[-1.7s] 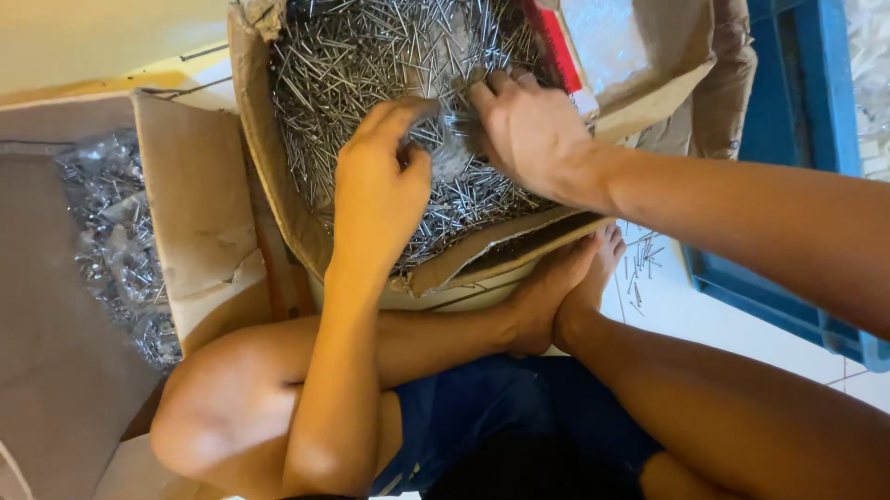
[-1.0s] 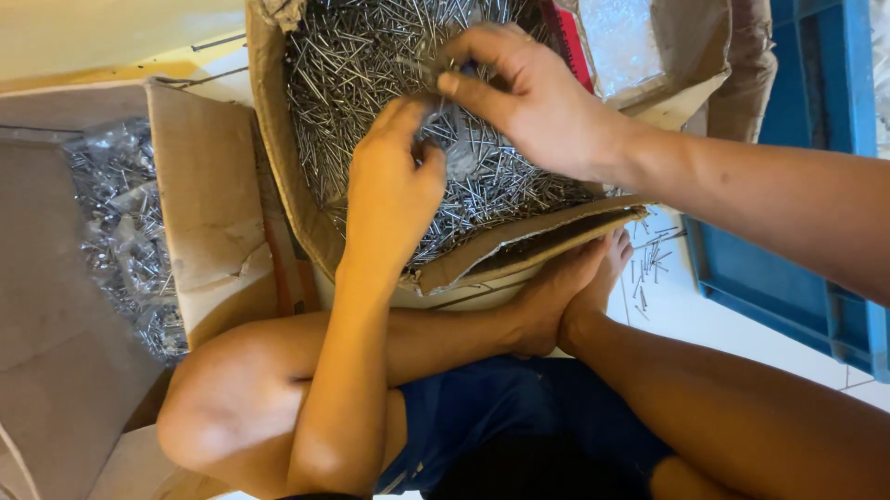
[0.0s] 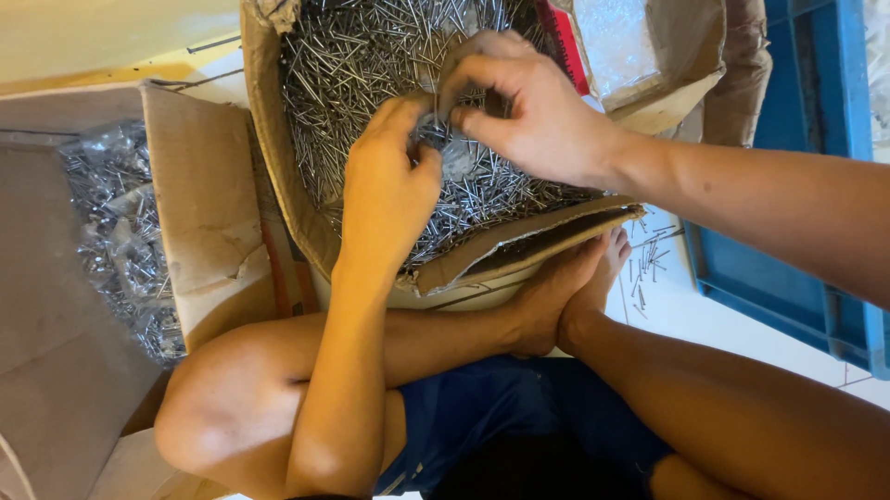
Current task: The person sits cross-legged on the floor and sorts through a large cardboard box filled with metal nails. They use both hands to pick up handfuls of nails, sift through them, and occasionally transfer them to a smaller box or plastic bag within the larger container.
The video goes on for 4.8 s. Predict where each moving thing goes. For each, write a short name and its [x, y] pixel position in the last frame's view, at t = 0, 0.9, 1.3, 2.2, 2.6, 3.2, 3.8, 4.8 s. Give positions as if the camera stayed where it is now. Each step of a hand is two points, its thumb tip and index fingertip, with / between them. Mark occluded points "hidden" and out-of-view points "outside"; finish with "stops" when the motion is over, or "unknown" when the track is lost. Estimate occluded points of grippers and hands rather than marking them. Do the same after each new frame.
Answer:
pinch of metal nails: hidden hidden hidden hidden hidden [456, 71] [435, 119] hidden
left hand: [422, 151]/[437, 103] [420, 152]/[451, 103] [420, 153]/[438, 107] [422, 153]/[449, 104] [425, 152]/[450, 106] [421, 155]/[445, 108] [424, 155]/[432, 139] [424, 155]/[459, 118]
right hand: [460, 113]/[448, 107] [518, 152]/[468, 115] [452, 106]/[452, 90] [522, 153]/[490, 96] [489, 179]/[504, 164] [462, 78]/[462, 59] [453, 121]/[439, 101] [485, 166]/[519, 81]

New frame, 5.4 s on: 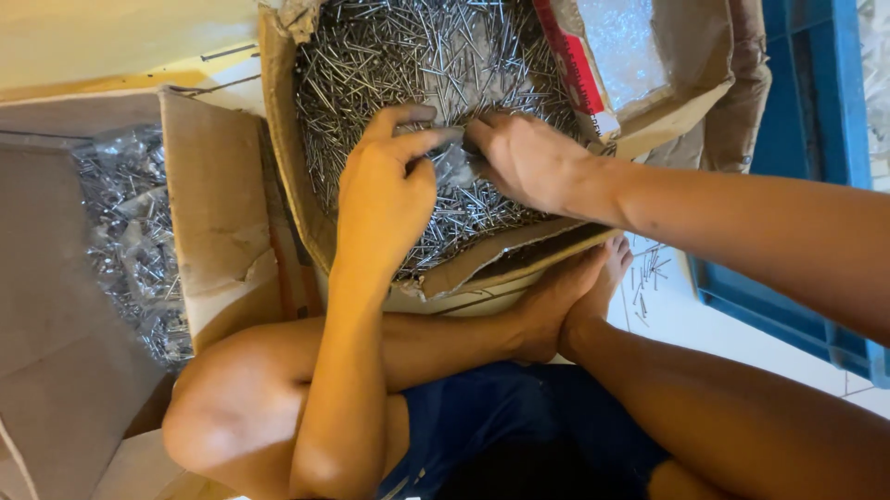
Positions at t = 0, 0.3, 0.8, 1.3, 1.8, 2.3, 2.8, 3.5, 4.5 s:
pinch of metal nails: hidden hidden hidden hidden hidden hidden hidden [480, 94] [444, 127]
left hand: [421, 167]/[460, 141] [424, 170]/[461, 142] [427, 169]/[448, 124] [426, 167]/[446, 127] [422, 170]/[446, 122] [419, 168]/[451, 118] [420, 170]/[447, 120] [434, 171]/[469, 121] [426, 169]/[441, 91]
right hand: [487, 172]/[478, 145] [491, 157]/[483, 141] [460, 115]/[457, 100] [451, 145]/[442, 122] [460, 122]/[452, 114] [475, 173]/[475, 115] [466, 151]/[468, 125] [497, 114]/[494, 110] [459, 140]/[452, 120]

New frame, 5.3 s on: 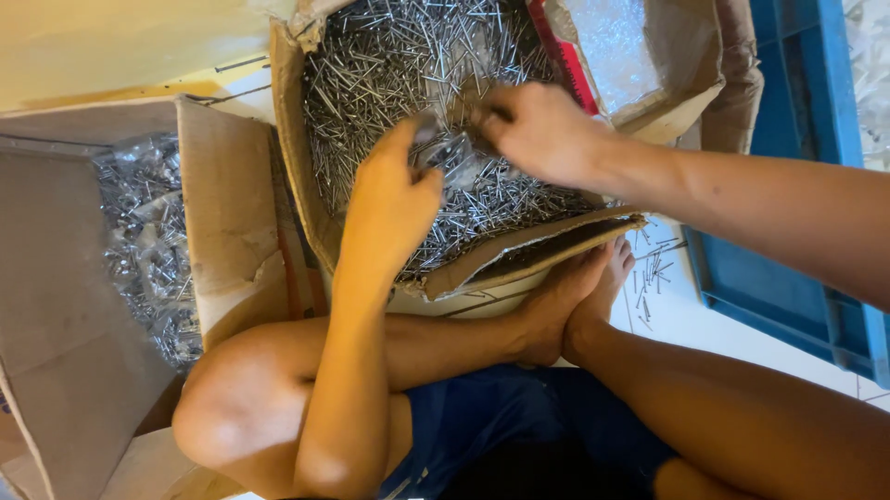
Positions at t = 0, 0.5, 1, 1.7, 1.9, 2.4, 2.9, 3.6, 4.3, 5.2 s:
small clear plastic bag of nails: [441, 150] [450, 191] [489, 173] [497, 201] [498, 207] [502, 227] [486, 182] [505, 180] [492, 172] [487, 162]
left hand: [426, 179]/[437, 126] [431, 172]/[431, 163] [486, 176]/[480, 148] [485, 202]/[483, 203] [483, 211]/[464, 212] [492, 242]/[483, 220] [465, 208]/[457, 169] [497, 199]/[473, 155] [476, 176]/[479, 161] [456, 166]/[449, 132]
right hand: [476, 119]/[468, 126] [466, 176]/[456, 177] [491, 175]/[498, 177] [520, 192]/[526, 187] [510, 198]/[527, 161] [521, 210]/[540, 183] [513, 176]/[538, 164] [527, 184]/[525, 162] [520, 161]/[515, 155] [518, 157]/[526, 127]

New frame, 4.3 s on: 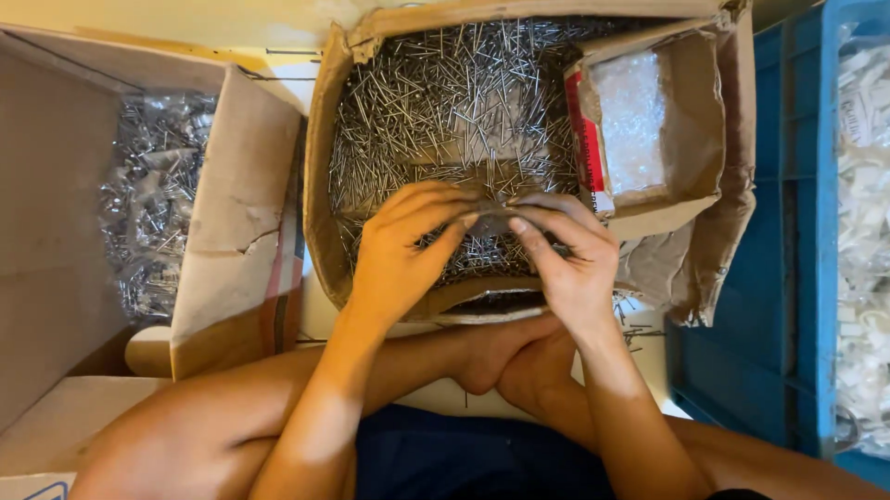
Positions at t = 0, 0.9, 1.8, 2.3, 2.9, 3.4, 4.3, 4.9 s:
small clear plastic bag of nails: [489, 222] [488, 212] [493, 215] [488, 225] [490, 238] [478, 253] [484, 240] [476, 251]
left hand: [474, 222]/[481, 210] [459, 208]/[460, 176] [451, 212]/[470, 204] [470, 226]/[475, 209] [465, 234]/[461, 236] [462, 241]/[465, 245] [468, 233]/[457, 236] [463, 241]/[467, 252]
right hand: [518, 220]/[514, 213] [518, 216]/[531, 191] [530, 218]/[520, 202] [517, 229]/[517, 219] [522, 229]/[527, 229] [496, 258]/[495, 247] [509, 235]/[521, 243] [494, 260]/[495, 248]

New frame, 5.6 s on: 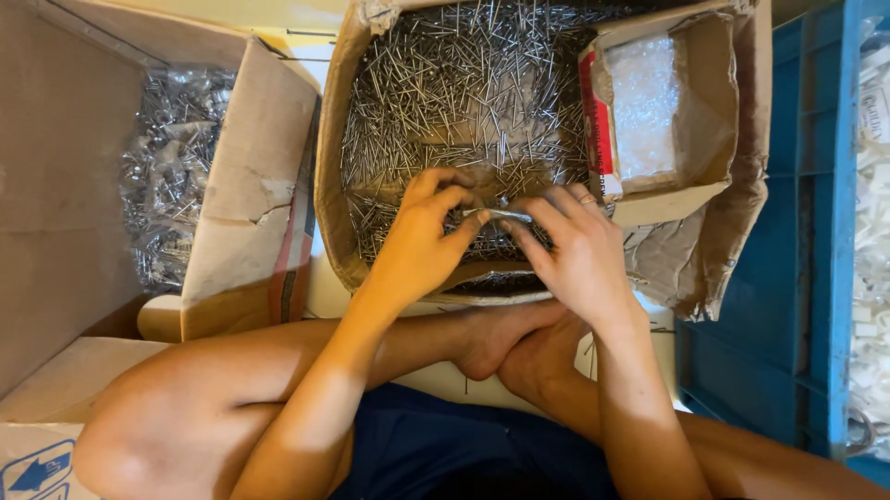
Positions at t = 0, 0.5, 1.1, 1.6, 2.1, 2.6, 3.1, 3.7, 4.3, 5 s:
small clear plastic bag of nails: [496, 217] [493, 221] [482, 224] [484, 228] [349, 269] [100, 248] hidden hidden hidden hidden
empty clear plastic bag: hidden hidden hidden hidden hidden hidden hidden hidden [677, 110] [463, 198]
left hand: [482, 217]/[480, 209] [475, 220]/[469, 226] [471, 214]/[466, 202] [463, 233]/[468, 211] [298, 287]/[303, 243] [75, 252]/[82, 264] [157, 266]/[153, 242] [196, 274]/[191, 241] [577, 298]/[594, 278] [394, 202]/[390, 186]
right hand: [510, 222]/[515, 211] [515, 210]/[519, 221] [500, 231]/[502, 226] [499, 231]/[509, 222] [350, 251]/[361, 250] [120, 228]/[125, 222] [127, 210]/[139, 208] [618, 109]/[656, 101] [711, 144]/[720, 81] [527, 214]/[528, 192]

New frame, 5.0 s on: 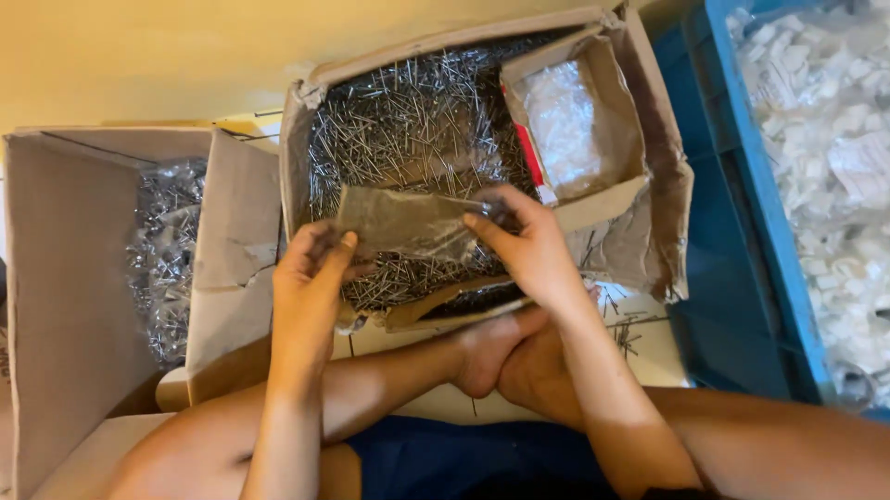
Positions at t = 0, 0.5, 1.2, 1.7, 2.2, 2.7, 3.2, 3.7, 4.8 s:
empty clear plastic bag: [410, 225] [414, 217] [421, 232] [427, 231] [415, 233] [437, 263] [432, 276] [415, 233] [364, 242]
left hand: [350, 240]/[346, 227] [409, 250]/[405, 254] [417, 248]/[411, 240] [422, 261]/[403, 239] [421, 251]/[432, 248] [415, 246]/[429, 260] [411, 256]/[419, 271] [387, 231]/[401, 243] [350, 237]/[346, 230]
right hand: [468, 229]/[466, 209] [419, 268]/[426, 240] [443, 256]/[440, 241] [449, 258]/[458, 236] [451, 249]/[454, 229] [458, 258]/[448, 254] [450, 258]/[434, 259] [446, 241]/[462, 212] [451, 160]/[455, 139]

